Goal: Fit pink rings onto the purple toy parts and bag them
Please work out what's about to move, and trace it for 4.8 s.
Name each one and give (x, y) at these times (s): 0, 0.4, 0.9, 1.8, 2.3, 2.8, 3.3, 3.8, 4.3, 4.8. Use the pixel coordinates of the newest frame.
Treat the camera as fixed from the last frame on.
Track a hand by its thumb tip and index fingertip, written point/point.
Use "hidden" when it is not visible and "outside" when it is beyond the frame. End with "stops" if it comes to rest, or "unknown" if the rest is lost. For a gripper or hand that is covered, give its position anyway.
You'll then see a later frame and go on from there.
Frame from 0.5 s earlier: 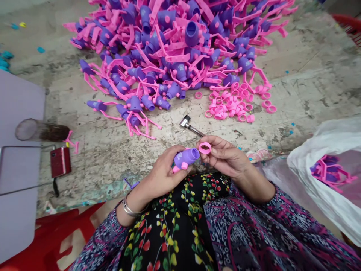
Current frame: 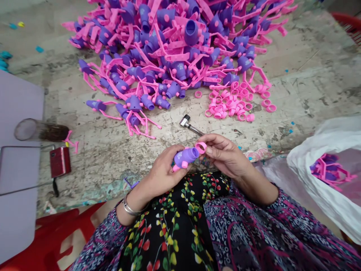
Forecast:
pink plastic ring: (201, 148) (200, 150) (196, 151) (195, 156) (194, 155) (195, 154) (196, 155) (195, 156) stops
left hand: (188, 166)/(187, 152) (185, 162)/(185, 149) (179, 158)/(178, 145) (189, 149)/(193, 145) (188, 153)/(187, 163) (189, 155)/(182, 168) (186, 154)/(184, 166) (187, 156)/(186, 165) stops
right hand: (205, 151)/(201, 141) (203, 153)/(200, 143) (193, 156)/(193, 147) (195, 162)/(188, 157) (197, 159)/(187, 151) (195, 159)/(190, 152) (191, 164)/(190, 148) (193, 164)/(189, 151) (193, 165)/(190, 157) (194, 165)/(191, 155)

